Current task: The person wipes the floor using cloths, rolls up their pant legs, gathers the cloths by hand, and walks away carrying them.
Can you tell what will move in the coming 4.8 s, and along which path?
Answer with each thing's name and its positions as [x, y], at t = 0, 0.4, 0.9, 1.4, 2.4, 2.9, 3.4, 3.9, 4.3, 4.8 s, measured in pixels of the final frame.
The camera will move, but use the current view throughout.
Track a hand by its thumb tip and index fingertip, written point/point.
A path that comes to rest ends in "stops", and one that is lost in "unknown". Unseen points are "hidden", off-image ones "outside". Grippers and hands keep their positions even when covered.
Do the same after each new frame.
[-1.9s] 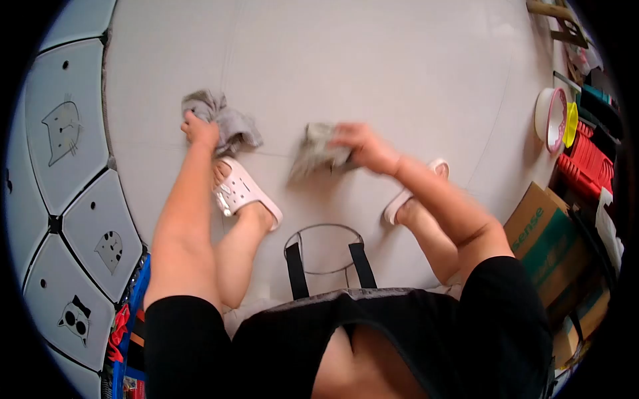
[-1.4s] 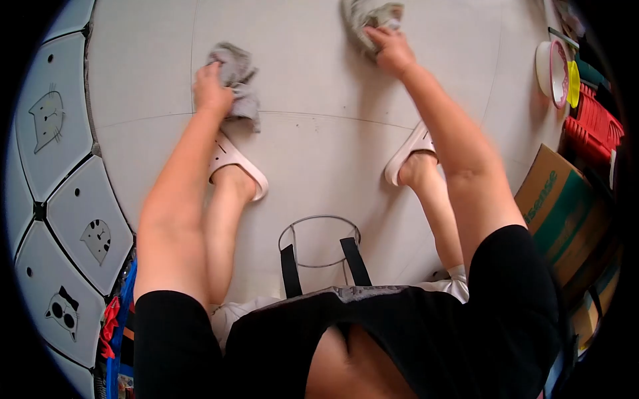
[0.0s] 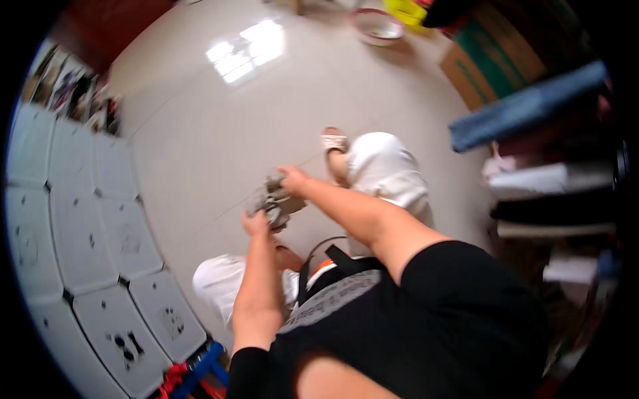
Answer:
gray cloth: [268, 212] [272, 207] [267, 198] [268, 192] [273, 193] [273, 191] [288, 184] [287, 183] [284, 182] [282, 180]
greenish-beige cloth: [286, 194] [281, 152] [430, 120] [441, 170] [404, 158] [424, 270] [390, 210] [342, 138] [379, 121] [318, 141]
left hand: [259, 210]/[247, 208] [266, 208]/[256, 199] [257, 194]/[245, 190] [274, 197]/[265, 187] [276, 196]/[269, 186] [275, 192]/[271, 184] [292, 185]/[285, 177] stops
right hand: [283, 184]/[277, 171] [285, 139]/[272, 125] [437, 116]/[441, 109] [433, 170]/[438, 169] [417, 168]/[416, 160] [441, 261]/[436, 264] [458, 155]/[462, 154] [348, 159]/[337, 149] [389, 126]/[390, 120] [333, 155]/[320, 146]

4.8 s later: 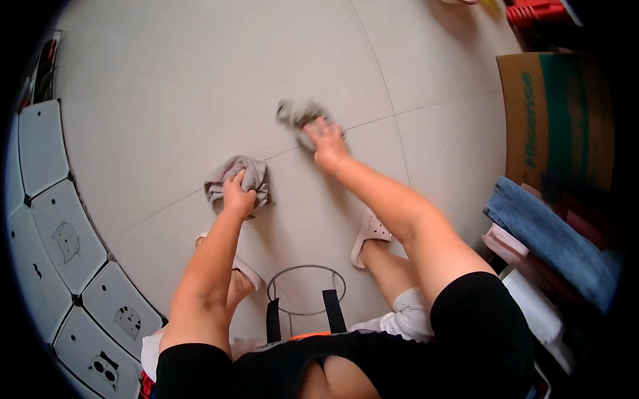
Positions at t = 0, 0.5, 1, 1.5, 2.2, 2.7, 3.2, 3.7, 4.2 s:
gray cloth: [240, 180] [205, 198] [205, 197] [204, 196] [259, 232] [254, 227] stops
greenish-beige cloth: [306, 119] [334, 96] [258, 88] [266, 178] [255, 207] [387, 173] [451, 173] [376, 152] [334, 218]
left hand: [251, 193]/[242, 171] [199, 209]/[177, 188] [198, 209]/[177, 187] [194, 205]/[177, 184] [243, 233]/[242, 209] [241, 243]/[233, 216] stops
right hand: [324, 148]/[306, 127] [365, 100]/[359, 78] [270, 120]/[251, 109] [298, 176]/[279, 153] [288, 227]/[269, 219] [406, 187]/[407, 163] [448, 169]/[452, 162] [377, 181]/[369, 164] [357, 217]/[347, 201]

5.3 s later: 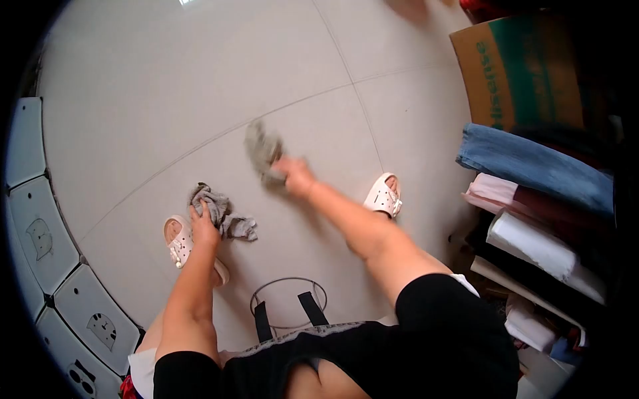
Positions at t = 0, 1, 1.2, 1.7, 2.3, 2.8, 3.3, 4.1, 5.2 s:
greenish-beige cloth: [266, 153] [304, 296] [294, 272] [312, 271] [284, 276] [294, 284] [298, 283] [303, 293] [302, 298]
right hand: [286, 176]/[274, 169] [328, 309]/[291, 284] [318, 282]/[292, 255] [327, 289]/[305, 265] [298, 287]/[270, 258] [315, 299]/[286, 270] [322, 298]/[293, 271] [326, 312]/[295, 286] [326, 303]/[293, 273]

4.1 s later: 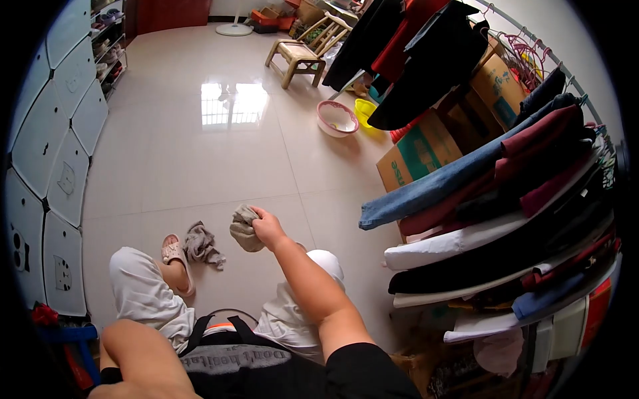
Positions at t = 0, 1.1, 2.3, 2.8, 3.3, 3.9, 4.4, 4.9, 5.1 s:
gray cloth: [203, 244] [203, 244] [203, 244] [203, 244] [203, 244] [203, 244] [203, 244] [181, 231] [122, 244]
greenish-beige cloth: [246, 228] [245, 232] [242, 237] [242, 238] [242, 235] [243, 230] [227, 212] [227, 211] [233, 201]

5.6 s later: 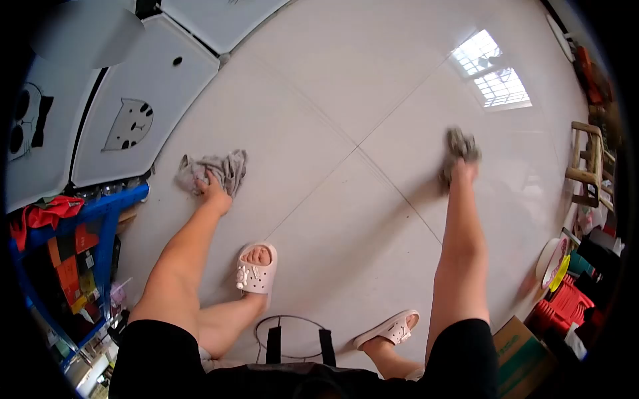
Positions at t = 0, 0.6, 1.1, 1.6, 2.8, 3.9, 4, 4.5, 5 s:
gray cloth: [213, 173] [216, 170] [157, 221] [166, 172] [320, 246] [368, 258] [363, 266] [348, 246] [363, 262]
greenish-beige cloth: [459, 152] [303, 252] [344, 176] [344, 174] [374, 275] [372, 289] [374, 296] [454, 288] [394, 257]
left hand: [225, 197]/[205, 169] [226, 183]/[204, 171] [162, 229]/[151, 237] [183, 170]/[167, 167] [308, 260]/[315, 240] [340, 288]/[362, 280] [335, 290]/[354, 281] [325, 256]/[347, 233] [347, 257]/[371, 241]
right hand: [457, 155]/[469, 153] [330, 249]/[317, 236] [365, 194]/[364, 165] [367, 195]/[366, 165] [388, 283]/[389, 268] [371, 304]/[373, 287] [375, 307]/[377, 293] [446, 296]/[456, 290] [401, 272]/[397, 255]

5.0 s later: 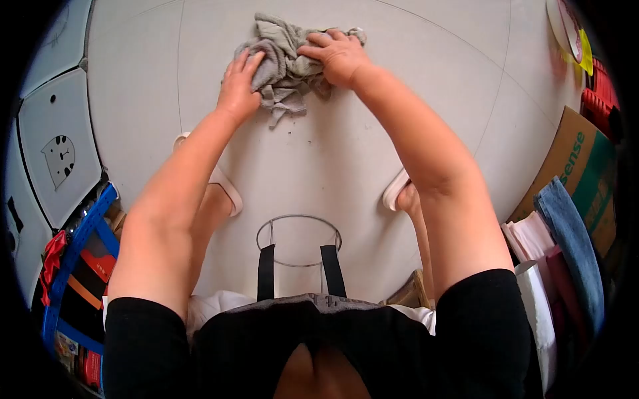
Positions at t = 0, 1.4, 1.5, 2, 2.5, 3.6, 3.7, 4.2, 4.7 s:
gray cloth: [270, 82] [276, 136] [267, 112] [284, 117] [288, 166] [256, 304] [242, 296] hidden hidden
greenish-beige cloth: [303, 50] [313, 134] [304, 100] [291, 82] [311, 153] [306, 280] [296, 260] hidden hidden
left hand: [248, 90]/[253, 53] [281, 155]/[280, 124] [272, 131]/[271, 97] [282, 147]/[274, 116] [298, 187]/[296, 158] [275, 351]/[247, 294] [266, 350]/[230, 286] unknown
right hand: [337, 65]/[309, 47] [306, 145]/[298, 125] [303, 117]/[291, 96] [321, 123]/[307, 107] [318, 181]/[312, 164] [310, 334]/[302, 294] [304, 333]/[291, 291] unknown

